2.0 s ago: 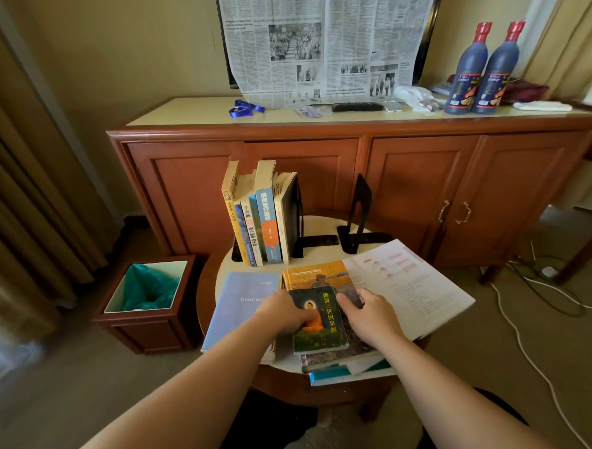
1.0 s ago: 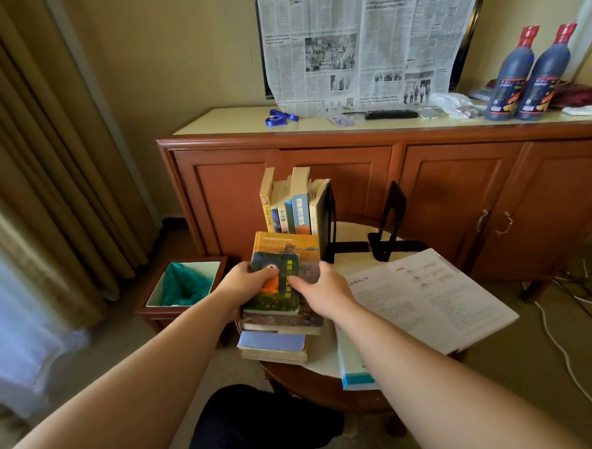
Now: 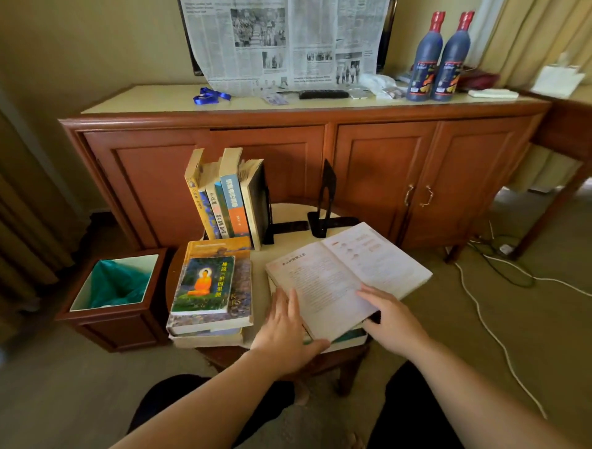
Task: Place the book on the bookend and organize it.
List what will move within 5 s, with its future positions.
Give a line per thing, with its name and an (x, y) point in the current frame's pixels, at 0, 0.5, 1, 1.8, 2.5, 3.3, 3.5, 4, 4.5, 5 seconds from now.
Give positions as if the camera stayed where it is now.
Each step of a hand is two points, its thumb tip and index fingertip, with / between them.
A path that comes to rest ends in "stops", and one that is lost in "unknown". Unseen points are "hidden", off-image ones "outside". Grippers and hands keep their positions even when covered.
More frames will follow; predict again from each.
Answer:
thick orange Chinese paperback: (347, 276) (375, 245) (378, 257) (381, 247) (348, 205) (293, 225) (299, 222) (284, 176) (278, 168) (277, 161)
left hand: (330, 339)/(290, 281) (328, 314)/(298, 280) (335, 313)/(313, 279) (343, 298)/(321, 266) (328, 226)/(327, 206) (279, 226)/(296, 220) (270, 226)/(277, 214) (228, 202)/(252, 171) (225, 201)/(245, 176) (224, 202)/(242, 176)
right hand: (361, 319)/(358, 289) (387, 279)/(386, 289) (381, 279)/(426, 268) (384, 262)/(404, 258) (356, 239)/(370, 225) (287, 251)/(297, 231) (304, 243)/(310, 237) (293, 212)/(301, 210) (294, 198)/(300, 187) (295, 190)/(302, 180)

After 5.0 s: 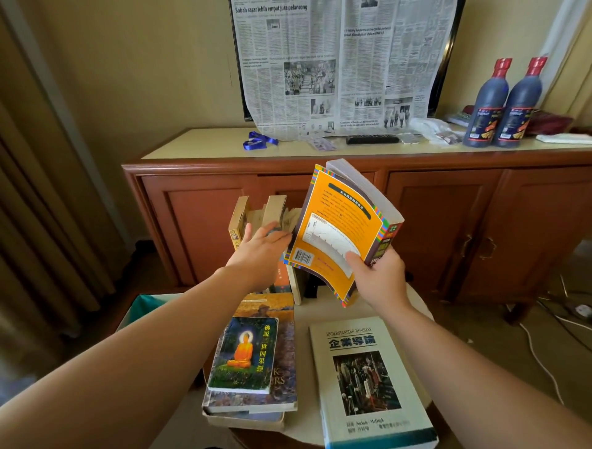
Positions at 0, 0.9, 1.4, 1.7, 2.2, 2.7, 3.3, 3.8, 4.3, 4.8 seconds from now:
small green Buddha book: (244, 354) (244, 354) (244, 354) (244, 354) (244, 354) (244, 354) (244, 354) (244, 354) (243, 361) (260, 362)
thick orange Chinese paperback: (340, 231) (345, 241) (309, 233) (306, 239) (300, 245) (306, 247) (301, 252) stops
left hand: (270, 257)/(290, 229) (274, 253)/(305, 219) (293, 265)/(292, 230) (290, 269)/(290, 232) (282, 266)/(286, 230) (281, 262)/(290, 229) (281, 262)/(288, 231) (272, 313)/(274, 293) (262, 333)/(230, 323) (281, 341)/(238, 335)
right hand: (349, 252)/(358, 241) (342, 273)/(349, 267) (305, 262)/(314, 265) (300, 260)/(309, 251) (292, 283)/(303, 261) (303, 282)/(312, 267) (309, 286)/(310, 282) (322, 335)/(326, 325) (299, 331)/(304, 326) (245, 393)/(270, 341)

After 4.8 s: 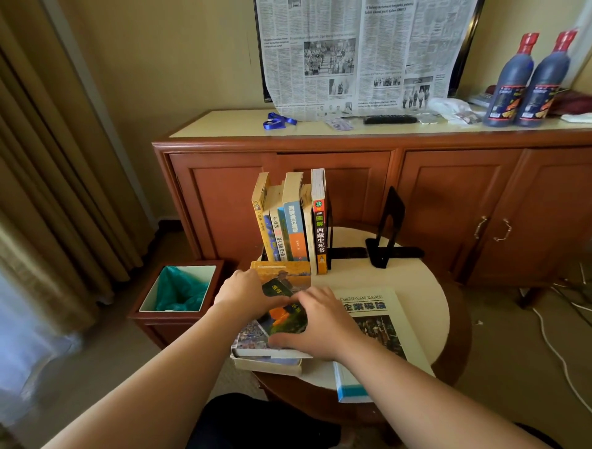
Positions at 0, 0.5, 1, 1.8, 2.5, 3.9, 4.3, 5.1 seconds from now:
small green Buddha book: (282, 310) (312, 279) (340, 230) (321, 226) (322, 230) (333, 246) stops
orange and purple writers' handbook: (264, 324) (264, 324) (264, 324) (264, 324) (264, 324) (319, 303) (373, 312) (373, 314)
thick lavender-blue book: (268, 365) (268, 365) (268, 365) (268, 365) (268, 365) (268, 365) (274, 324) (274, 325)
left hand: (299, 297)/(261, 294) (303, 262)/(304, 273) (309, 278)/(302, 259) (308, 276)/(301, 258) (309, 277)/(301, 258) (267, 308)/(254, 289) (270, 304)/(247, 299) (276, 310)/(246, 315)
right hand: (269, 336)/(289, 299) (311, 297)/(320, 297) (345, 254)/(352, 258) (328, 245)/(333, 213) (329, 258)/(329, 228) (329, 290)/(343, 296) (384, 294)/(387, 299) (387, 296)/(395, 303)

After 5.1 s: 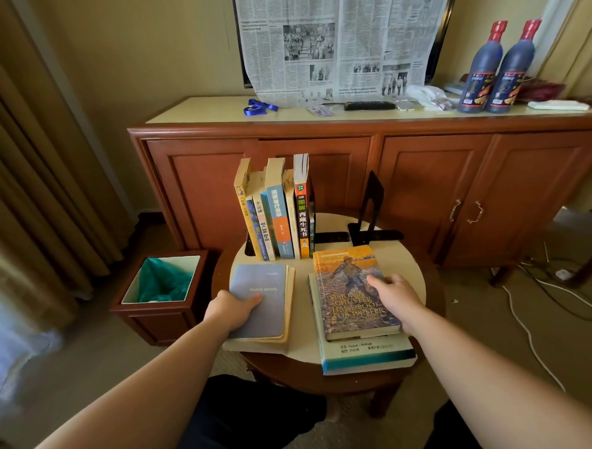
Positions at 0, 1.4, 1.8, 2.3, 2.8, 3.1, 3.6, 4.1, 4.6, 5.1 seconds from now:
orange and purple writers' handbook: (354, 291) (354, 293) (351, 326) stops
thick lavender-blue book: (259, 304) (282, 295) (308, 259) (349, 274) (345, 282) stops
small light blue and white booklet: hidden (261, 333) (261, 333) (269, 317) (272, 301) (286, 247) (322, 227) (322, 189) (313, 180) (317, 187)
left hand: (261, 292)/(232, 300) (282, 285)/(267, 291) (301, 248)/(299, 252) (283, 317)/(236, 300) (258, 294)/(256, 292) (283, 247)/(275, 248) (297, 238)/(300, 225) (283, 203)/(305, 175) (279, 202)/(299, 173) (282, 210)/(309, 177)
right hand: (368, 274)/(375, 281) (361, 278)/(382, 280) (318, 248)/(319, 253) (357, 259)/(363, 276) (345, 256)/(355, 249) (302, 246)/(310, 246) (340, 224)/(343, 240) (337, 212)/(345, 221) (333, 203)/(342, 211) (325, 212)/(331, 209)

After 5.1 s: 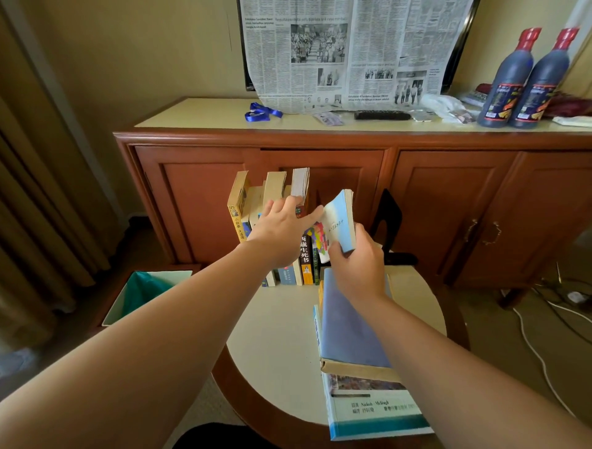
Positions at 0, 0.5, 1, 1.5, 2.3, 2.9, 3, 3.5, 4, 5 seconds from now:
small light blue and white booklet: (336, 225) (343, 229) (328, 226) (319, 234) (317, 239) (315, 245) (315, 245) (317, 250) stops
left hand: (286, 235)/(318, 198) (283, 234)/(310, 200) (283, 233)/(308, 199) (286, 236)/(308, 200) (292, 244)/(308, 203) (288, 243)/(308, 199) (284, 242)/(305, 194) (281, 239)/(307, 191) (271, 232)/(298, 192) (325, 301)/(316, 315)
right hand: (337, 241)/(343, 237) (344, 245)/(354, 231) (326, 241)/(342, 214) (316, 251)/(326, 217) (316, 242)/(317, 210) (315, 247)/(313, 215) (315, 249)/(313, 218) (319, 246)/(313, 229) (320, 250)/(313, 223) (361, 304)/(367, 305)

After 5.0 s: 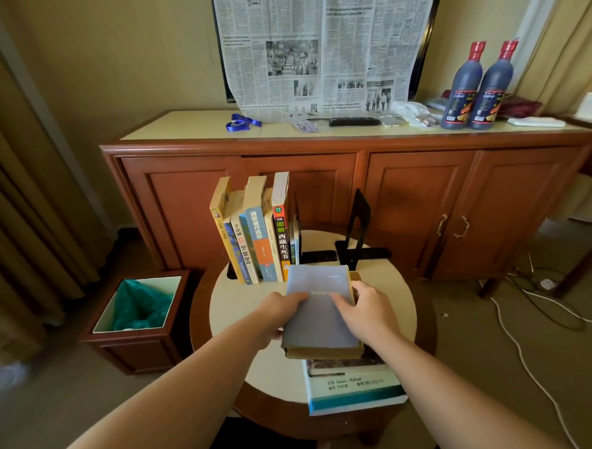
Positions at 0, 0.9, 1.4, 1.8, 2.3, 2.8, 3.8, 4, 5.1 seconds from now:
orange and purple writers' handbook: (342, 364) (338, 320) (392, 313) (400, 304) (408, 306) (409, 298) stops
thick lavender-blue book: (320, 308) (260, 330) (242, 324) stops
cream and teal textbook: (353, 380) (353, 380) (353, 380) (353, 380) (353, 346) (356, 346) (331, 268) (324, 245) (297, 223)
left hand: (303, 291)/(296, 306) (252, 309)/(233, 296) (320, 330)/(306, 319) (322, 334)/(297, 324) (330, 323)/(306, 323) (329, 319)/(318, 318) (279, 285)/(279, 266) (272, 310)/(264, 279) (270, 305)/(265, 278)
right hand: (334, 292)/(341, 293) (331, 302)/(364, 288) (387, 291)/(415, 297) (397, 283)/(424, 287) (373, 302)/(410, 281) (374, 302)/(410, 283) (331, 267)/(334, 265) (332, 244)/(338, 241) (294, 231)/(301, 221)

